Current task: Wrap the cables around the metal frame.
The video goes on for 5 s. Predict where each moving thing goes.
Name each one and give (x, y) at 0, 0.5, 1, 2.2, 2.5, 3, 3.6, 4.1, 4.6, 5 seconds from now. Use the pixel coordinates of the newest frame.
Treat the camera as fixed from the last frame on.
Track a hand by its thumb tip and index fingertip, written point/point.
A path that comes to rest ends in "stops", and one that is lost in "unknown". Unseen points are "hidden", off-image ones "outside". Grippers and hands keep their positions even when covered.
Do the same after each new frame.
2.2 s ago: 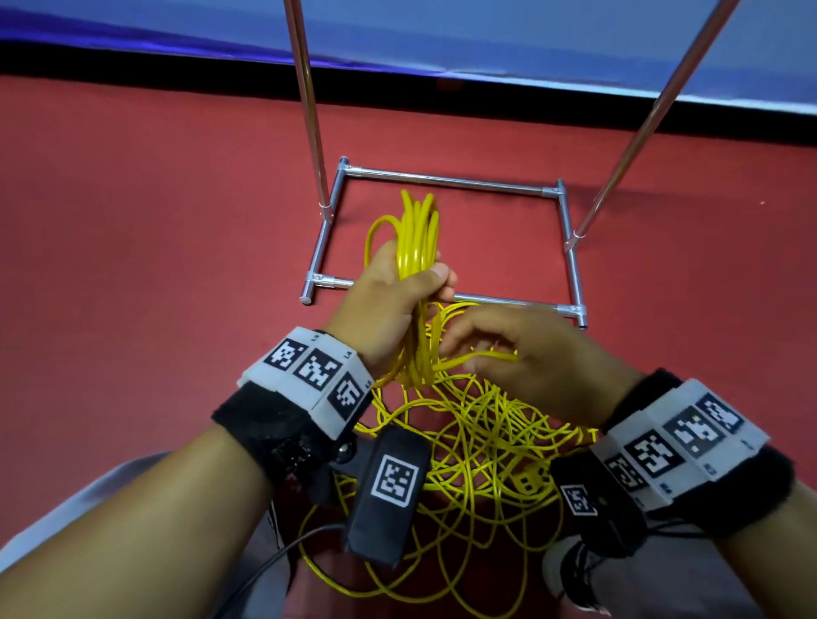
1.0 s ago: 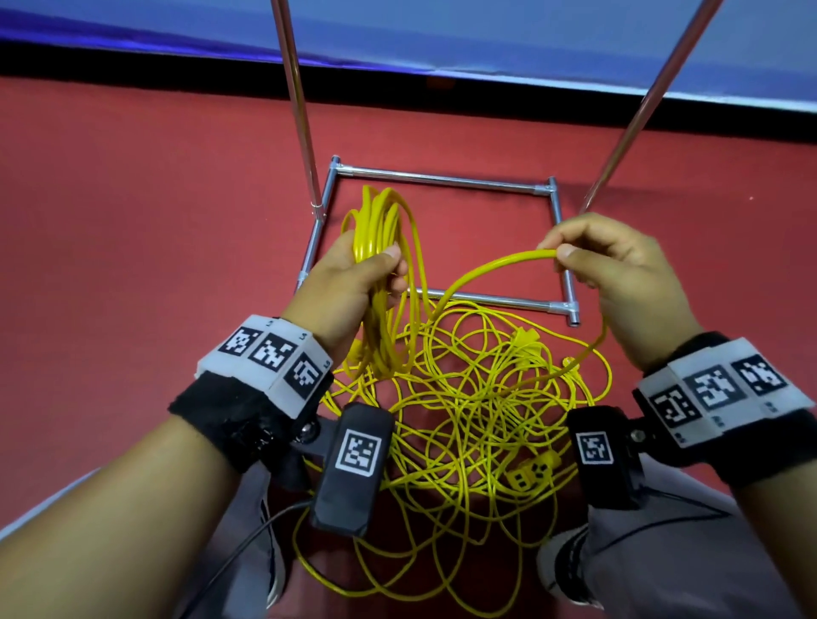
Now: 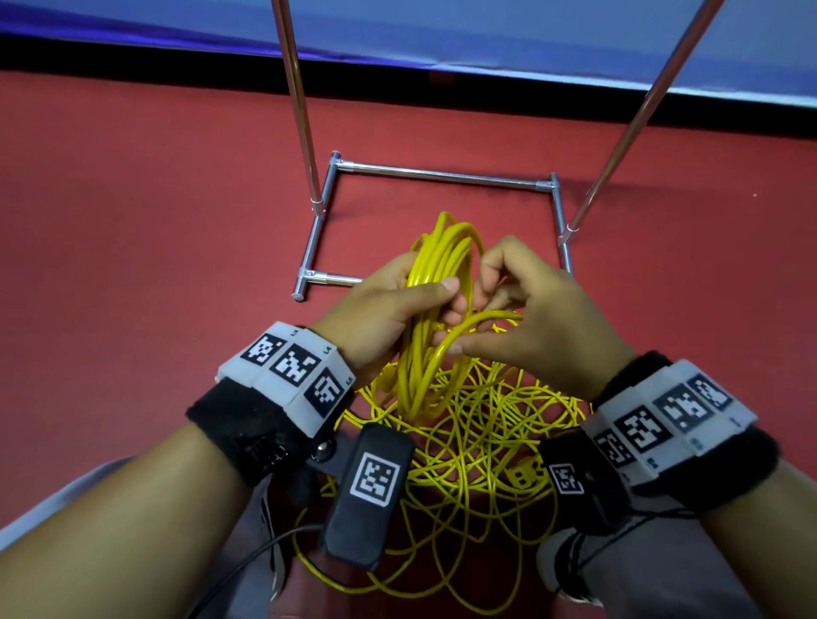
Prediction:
yellow extension cable: (426, 319) (428, 328) (416, 316) (427, 334) (430, 339) (427, 310) (388, 274) (400, 264) (406, 297) (435, 304)
left hand: (454, 283)/(460, 281) (455, 292)/(464, 290) (440, 281)/(441, 283) (460, 284)/(464, 304) (476, 286)/(469, 303) (449, 255)/(456, 271) (402, 201)/(418, 219) (388, 189)/(412, 204) (432, 265)/(427, 265) (461, 306)/(463, 295)
right hand: (446, 354)/(490, 295) (444, 320)/(488, 262) (505, 275)/(504, 282) (485, 246)/(478, 242) (493, 237)/(488, 234) (504, 295)/(487, 268) (484, 331)/(463, 305) (471, 318)/(472, 333) (488, 277)/(469, 270) (497, 241)/(474, 226)

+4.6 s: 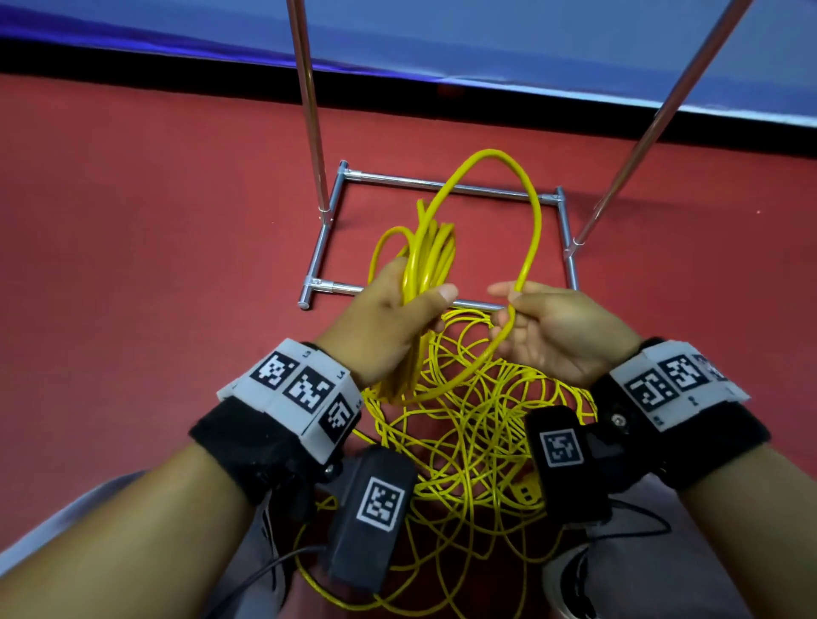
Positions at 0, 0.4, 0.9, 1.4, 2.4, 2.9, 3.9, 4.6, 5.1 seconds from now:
yellow extension cable: (421, 313) (451, 321) (418, 312) (406, 305) (388, 285) (439, 324) (434, 336) (418, 320) (432, 324)
left hand: (450, 282)/(446, 283) (479, 325)/(482, 314) (441, 269)/(446, 283) (425, 255)/(434, 266) (402, 216)/(398, 241) (474, 278)/(471, 292) (480, 305)/(472, 292) (443, 272)/(449, 276) (456, 252)/(469, 294)
right hand: (503, 294)/(484, 287) (514, 258)/(491, 243) (437, 353)/(435, 350) (484, 314)/(486, 324) (485, 391)/(457, 395) (452, 387)/(484, 323) (445, 357)/(494, 291) (485, 299)/(464, 284) (518, 251)/(514, 234)

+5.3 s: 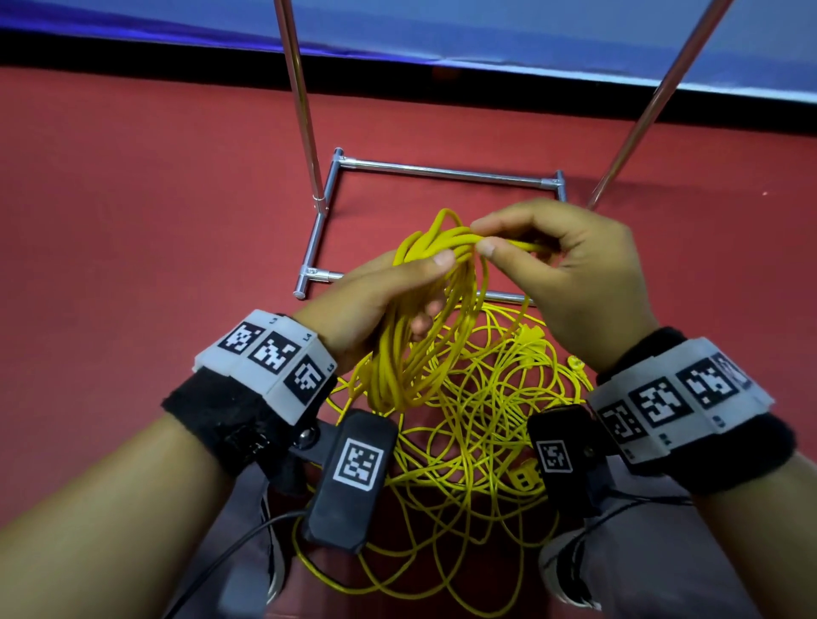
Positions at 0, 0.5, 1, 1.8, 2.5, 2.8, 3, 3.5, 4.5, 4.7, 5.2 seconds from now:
yellow extension cable: (416, 313) (437, 345) (433, 345) (421, 350) (409, 329) (411, 326) (410, 324) (385, 274) (423, 304) (418, 301) (368, 259)
left hand: (454, 260)/(458, 279) (467, 309)/(459, 342) (468, 311)/(457, 337) (466, 329)/(456, 340) (432, 268)/(440, 281) (430, 268)/(437, 281) (436, 268)/(435, 278) (400, 215)/(399, 224) (451, 245)/(438, 264) (426, 227)/(431, 246) (378, 187)/(375, 211)
right hand: (478, 236)/(475, 217) (478, 315)/(441, 240) (475, 327)/(443, 272) (468, 309)/(467, 232) (478, 303)/(476, 260) (487, 308)/(485, 266) (483, 357)/(487, 302) (517, 306)/(517, 301) (540, 277)/(522, 274) (533, 305)/(516, 307) (476, 343)/(471, 326)

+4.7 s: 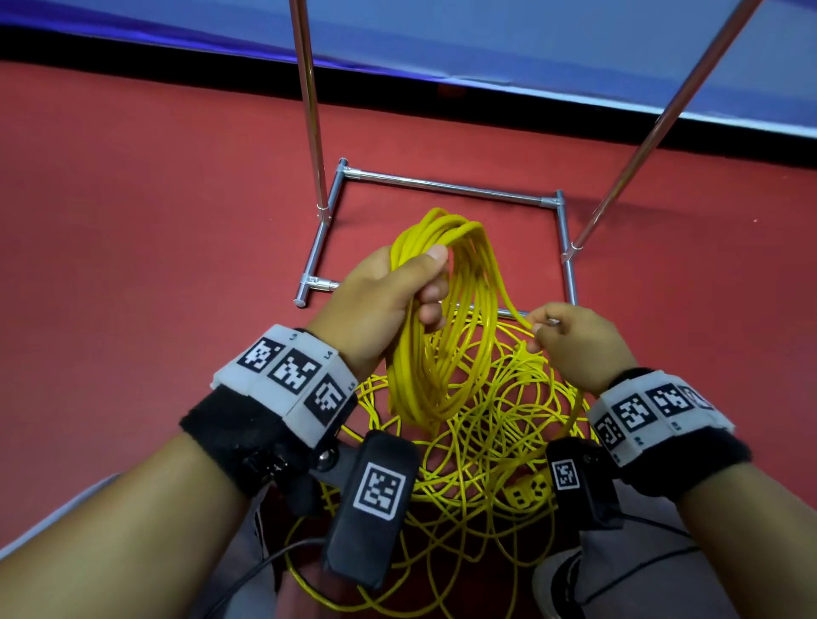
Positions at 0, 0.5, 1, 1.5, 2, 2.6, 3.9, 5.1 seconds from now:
yellow extension cable: (428, 319) (386, 279) (422, 294) (402, 315) (436, 333) (404, 303) (406, 288) (401, 276)
left hand: (443, 250)/(449, 269) (399, 210)/(395, 232) (428, 219)/(434, 230) (438, 288)/(427, 277) (477, 338)/(476, 301) (447, 279)/(431, 284) (419, 214)/(416, 238) (402, 206)/(404, 218)
right hand: (539, 325)/(521, 327) (481, 361)/(476, 343) (488, 348)/(481, 343) (482, 295)/(472, 294) (508, 259)/(497, 254) (416, 366)/(414, 360) (510, 369)/(506, 362) (465, 372)/(447, 367)

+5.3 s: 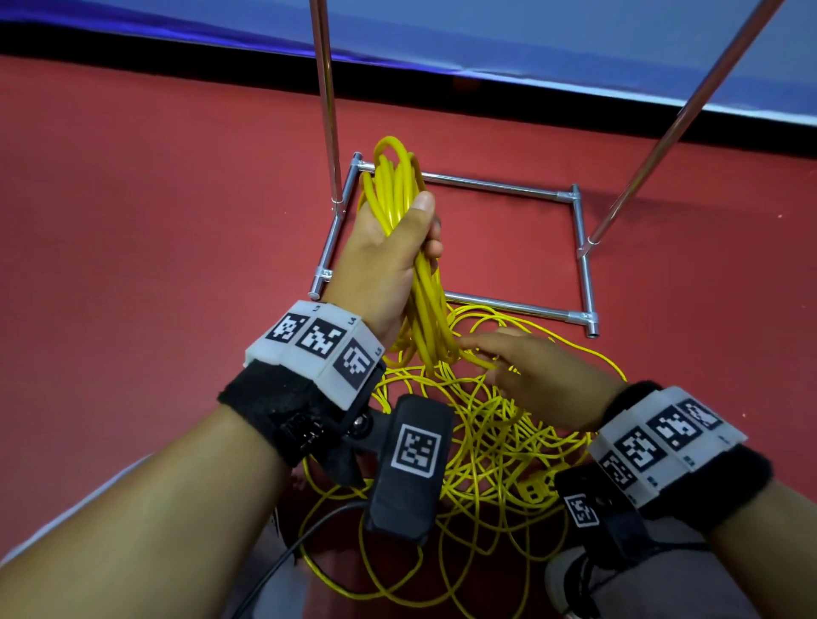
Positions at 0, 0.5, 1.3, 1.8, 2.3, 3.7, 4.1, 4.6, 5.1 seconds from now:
yellow extension cable: (419, 265) (434, 291) (416, 279) (399, 265) (404, 270) (466, 322) (463, 339) (466, 348) (463, 352)
left hand: (424, 195)/(425, 206) (463, 241)/(458, 244) (442, 233)/(434, 232) (419, 213)/(415, 207) (411, 213)/(417, 212) (513, 331)/(512, 300) (515, 326)/(511, 307) (498, 319)/(497, 315) (499, 329)/(492, 329)
right hand: (485, 367)/(447, 338) (500, 313)/(455, 300) (482, 352)/(489, 340) (541, 313)/(535, 307) (520, 383)/(496, 390) (506, 294)/(532, 241) (501, 286)/(486, 245) (508, 290)/(504, 254) (507, 300)/(489, 271)

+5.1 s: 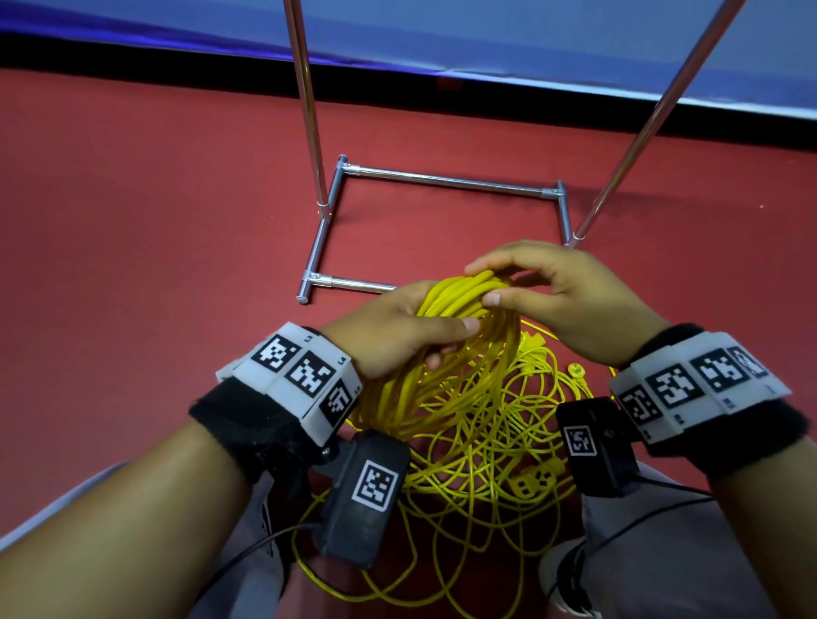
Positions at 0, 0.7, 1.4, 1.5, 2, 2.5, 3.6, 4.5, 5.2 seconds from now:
yellow extension cable: (439, 350) (424, 336) (420, 313) (423, 313) (409, 315) (430, 344) (423, 314) (407, 297) (410, 283)
left hand: (474, 326)/(466, 326) (464, 291)/(443, 312) (444, 239)/(434, 256) (438, 248)/(436, 270) (437, 291)/(424, 259) (467, 317)/(460, 306) (463, 285)/(437, 268) (417, 261)/(405, 248) (448, 283)/(428, 248)
right hand: (481, 297)/(463, 269) (496, 295)/(499, 281) (470, 330)/(490, 308) (488, 311)/(503, 303) (495, 254)/(466, 251) (508, 241)/(489, 247) (461, 331)/(452, 336) (532, 327)/(523, 323) (483, 313)/(455, 299)

